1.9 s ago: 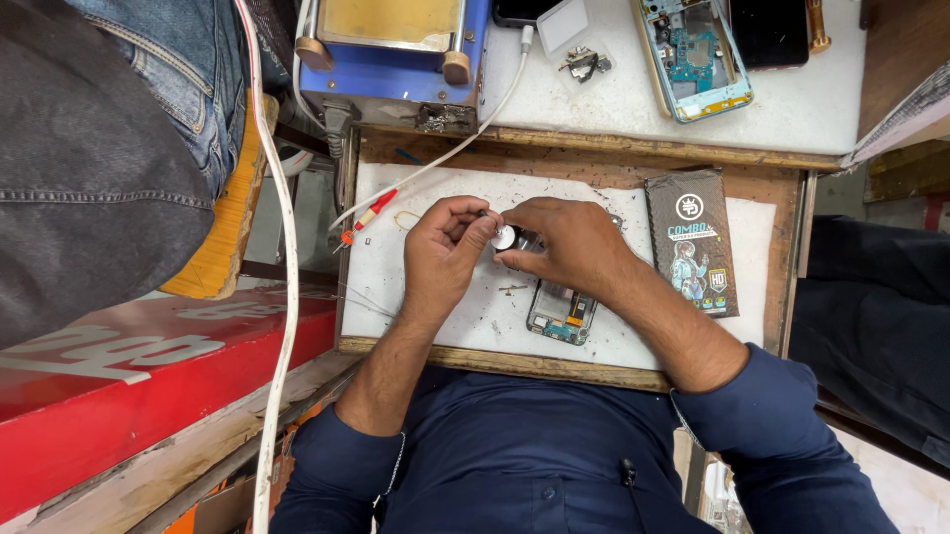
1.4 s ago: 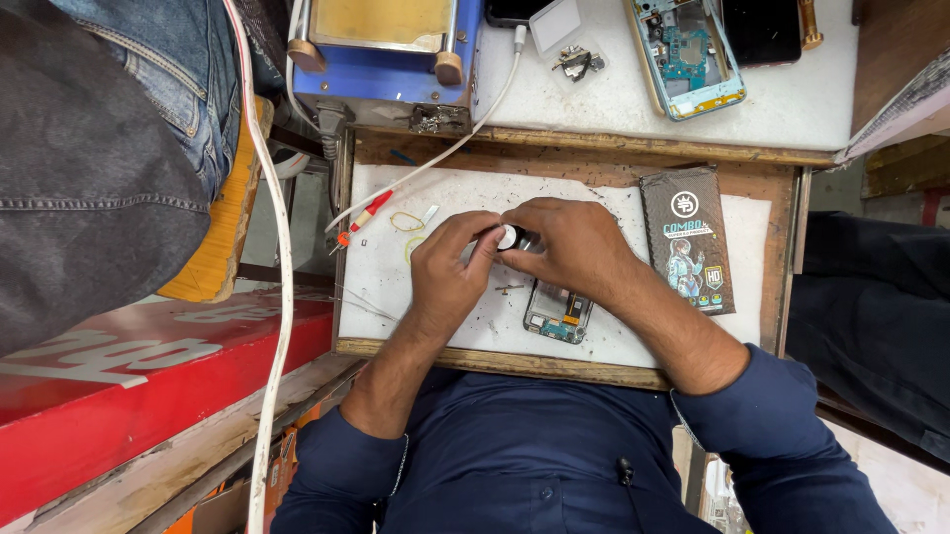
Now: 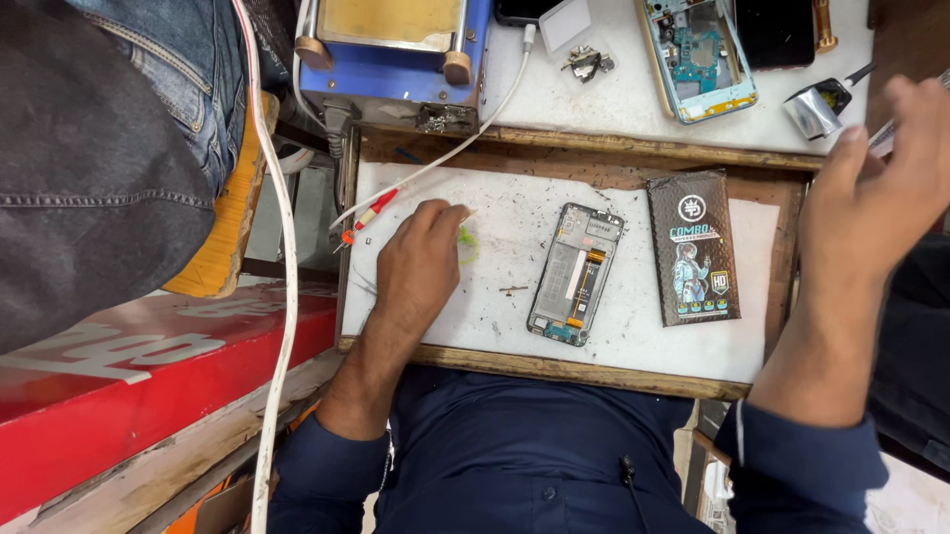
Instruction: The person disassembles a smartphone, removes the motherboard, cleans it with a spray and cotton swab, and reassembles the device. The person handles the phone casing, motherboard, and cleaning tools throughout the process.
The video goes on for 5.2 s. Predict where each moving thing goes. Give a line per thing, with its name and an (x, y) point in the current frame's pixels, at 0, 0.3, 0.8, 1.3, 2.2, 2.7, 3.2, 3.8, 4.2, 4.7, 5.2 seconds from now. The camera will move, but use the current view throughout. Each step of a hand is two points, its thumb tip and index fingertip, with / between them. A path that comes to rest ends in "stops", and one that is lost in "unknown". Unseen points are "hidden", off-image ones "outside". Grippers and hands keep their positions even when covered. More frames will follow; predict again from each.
phone display chassis with orange flex cable: (574, 274) (580, 272) (563, 270) (562, 272) (561, 271) (561, 244) (560, 270) stops
small clear plastic parts box: (582, 59) (582, 59) (582, 59) (582, 59) (601, 62) (592, 63) (591, 63) (597, 66) (619, 101) hidden hidden
left hand: (452, 233)/(459, 214) (534, 275)/(525, 264) (504, 239)/(502, 213) (595, 109)/(568, 31) (612, 83)/(614, 31) (587, 33)/outside (593, 24)/outside (608, 77)/(607, 37) (617, 114)/(618, 79) (549, 225)/(555, 182) (428, 282)/(422, 256)
right hand: (861, 139)/(886, 93) (627, 273)/(626, 245) (588, 260)/(587, 231) (598, 237)/(596, 219) (593, 242)/(589, 229) (519, 302)/(518, 290) (590, 94)/(599, 93) (687, 69)/(671, 49) (647, 147)/(652, 101) unknown

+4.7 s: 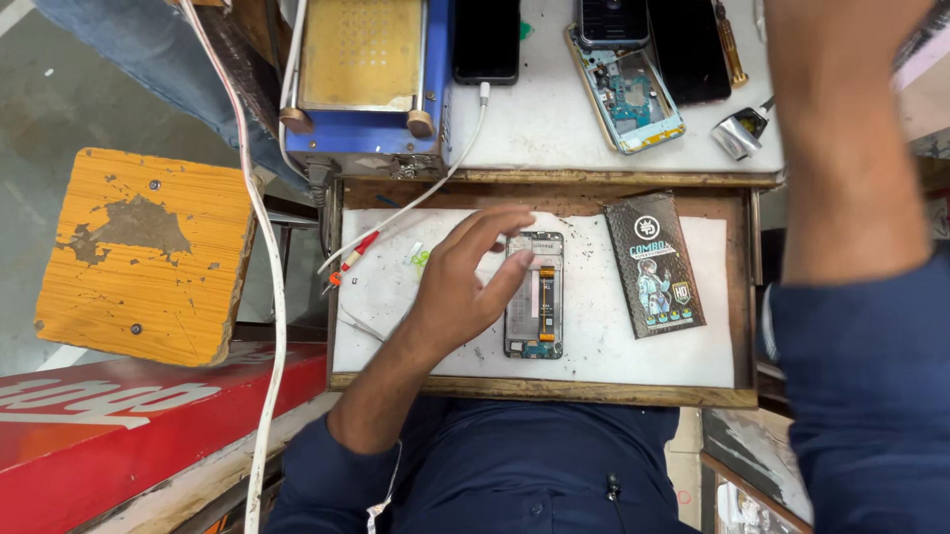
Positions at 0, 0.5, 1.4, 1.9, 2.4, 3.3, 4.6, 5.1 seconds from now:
phone display chassis with orange flex cable: (534, 295) (534, 295) (534, 295) (534, 295) (534, 295) (542, 294) (566, 293) (566, 293)
light blue phone midframe: (625, 92) (625, 92) (622, 87) (623, 85) (612, 161) (483, 286) (502, 278) (504, 282)
phone back case holding green motherboard: (623, 93) (623, 93) (621, 90) (622, 87) (613, 170) (482, 293) (500, 282) (501, 286)
left hand: (520, 254)/(522, 215) (415, 318)/(407, 294) (485, 318)/(483, 302) (485, 317)/(484, 307) (516, 309)/(515, 284) (461, 294)/(461, 257) (420, 252)/(411, 239) (491, 362)/(488, 307)

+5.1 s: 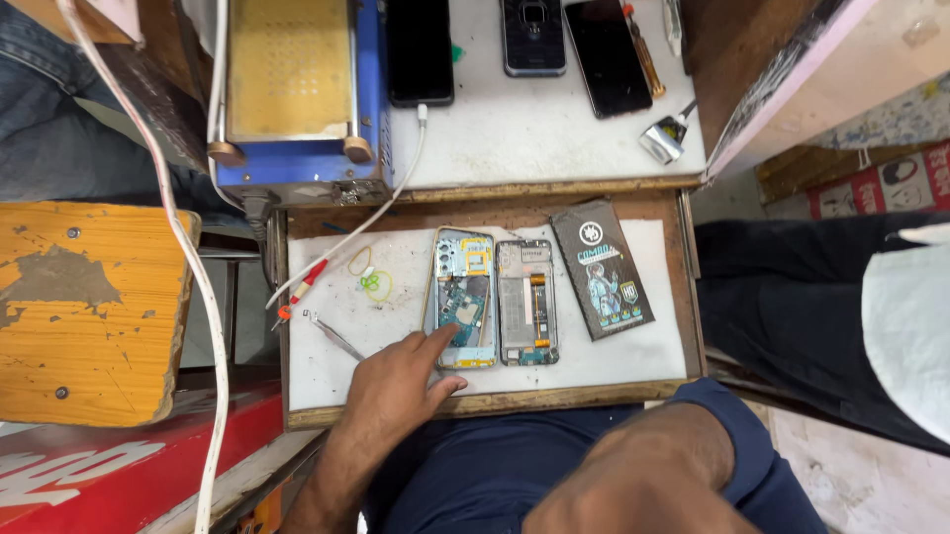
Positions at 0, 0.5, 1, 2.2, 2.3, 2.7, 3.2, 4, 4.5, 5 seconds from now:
phone display chassis with orange flex cable: (527, 301) (527, 301) (527, 301) (527, 301) (527, 301) (527, 301) (513, 296) (474, 280) stops
light blue phone midframe: (465, 298) (464, 294) (458, 293) (492, 300) (502, 305) (600, 285) (611, 281) stops
phone back case holding green motherboard: (460, 303) (459, 301) (436, 292) (436, 292) (436, 292) (433, 291) (423, 279) stops
small green charging board: (531, 356) (531, 356) (531, 356) (531, 356) (531, 356) (531, 356) (531, 356) (480, 327) (485, 328) (489, 333)
left hand: (458, 381)/(450, 325) (451, 374)/(448, 339) (445, 370)/(440, 335) (468, 396)/(481, 362) (492, 405)/(493, 362) (466, 366)/(479, 343) (532, 379)/(538, 350) (501, 360)/(493, 335) (501, 346)/(495, 342) (508, 343)/(500, 338)
right hand: outside (568, 329)/(564, 317) (503, 364)/(498, 332) (538, 283)/(545, 233) (544, 282)/(549, 233) (631, 258)/(634, 216) (633, 250)/(635, 225) (530, 355)/(526, 323) (532, 343)/(529, 327) (532, 341)/(530, 326)

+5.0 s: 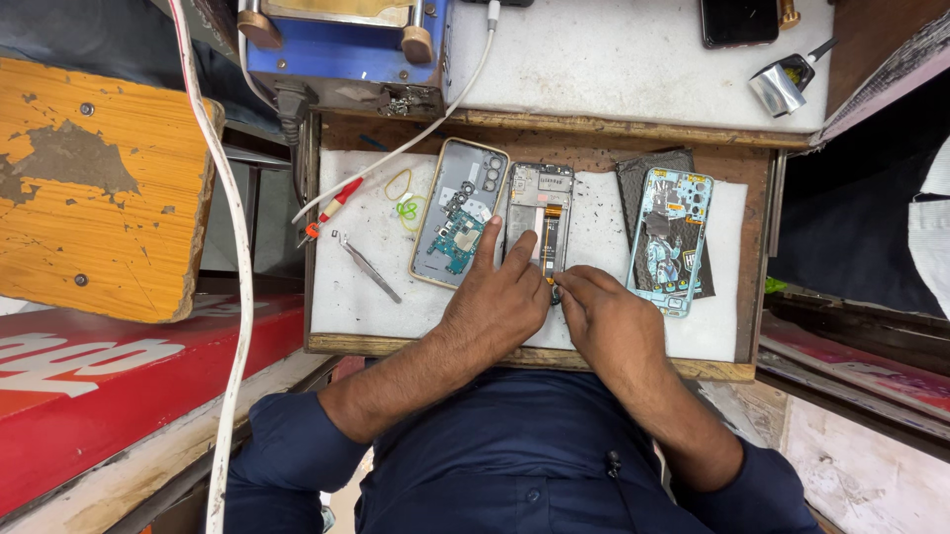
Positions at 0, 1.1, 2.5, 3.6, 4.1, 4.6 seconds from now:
left hand: (535, 291)/(528, 285) (525, 287)/(529, 278) (455, 271)/(452, 254) (518, 296)/(510, 283) (509, 292)/(512, 283) (440, 223)/(442, 206)
right hand: (562, 293)/(562, 277) (563, 301)/(562, 278) (547, 296)/(550, 278) (536, 299)/(535, 279) (534, 299)/(535, 279) (550, 294)/(559, 291)

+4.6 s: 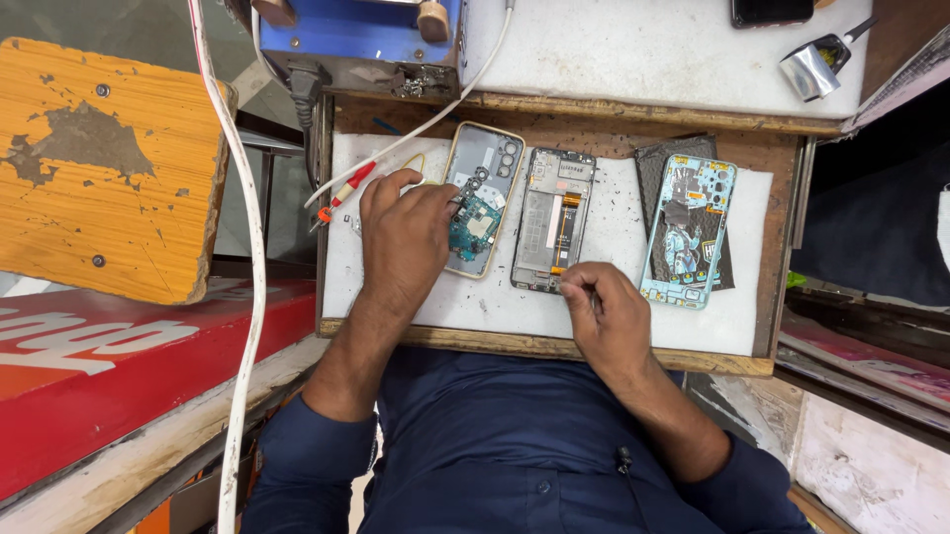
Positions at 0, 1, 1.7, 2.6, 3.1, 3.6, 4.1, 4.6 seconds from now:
small green charging board: hidden (543, 272) (559, 287) (561, 283) (566, 277) (569, 275) stops
metal tweezers: (377, 251) (377, 251) (377, 251) (377, 251) (391, 275) (437, 298) (490, 288) (552, 277)
left hand: (454, 210)/(456, 193) (525, 291)/(533, 255) (538, 295)/(543, 278) (514, 278)/(516, 256) (365, 268)/(375, 256) (449, 297)/(449, 274) (485, 312)/(480, 293) (501, 310)/(527, 279)
right hand: (564, 284)/(573, 281) (557, 285)/(559, 260) (576, 293)/(577, 280) (560, 288)/(567, 277) (559, 280)/(565, 270) (560, 278)/(564, 268) (562, 274)/(567, 264) (567, 270)/(570, 259)

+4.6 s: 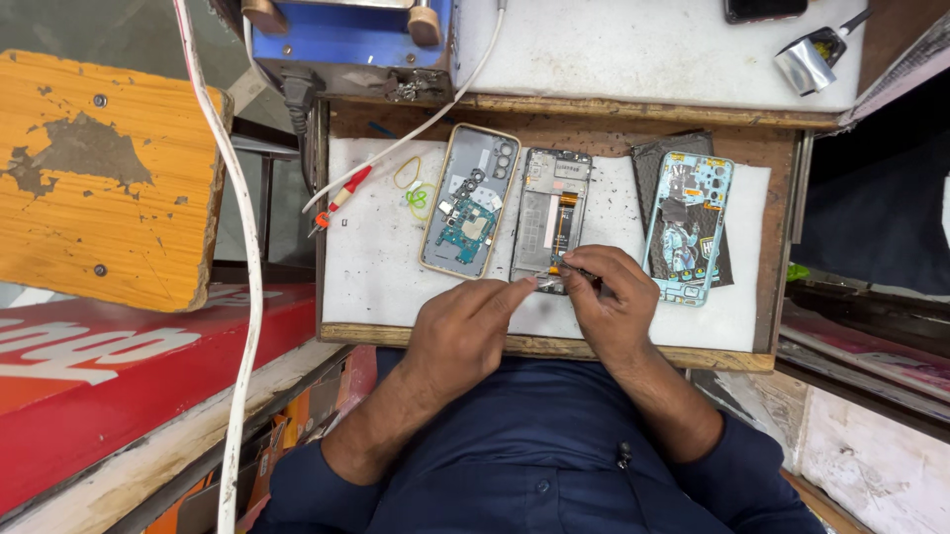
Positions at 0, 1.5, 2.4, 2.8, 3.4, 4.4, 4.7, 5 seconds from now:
metal tweezers: (543, 280) (521, 270) (532, 271) (523, 273) (522, 272) (528, 271) (533, 272) (538, 272)
left hand: (500, 311)/(524, 279) (508, 294)/(533, 266) (512, 287)/(548, 267) (502, 288)/(542, 271) (499, 289)/(540, 269) (511, 288)/(541, 266) (513, 286)/(549, 266) (515, 286)/(538, 263)

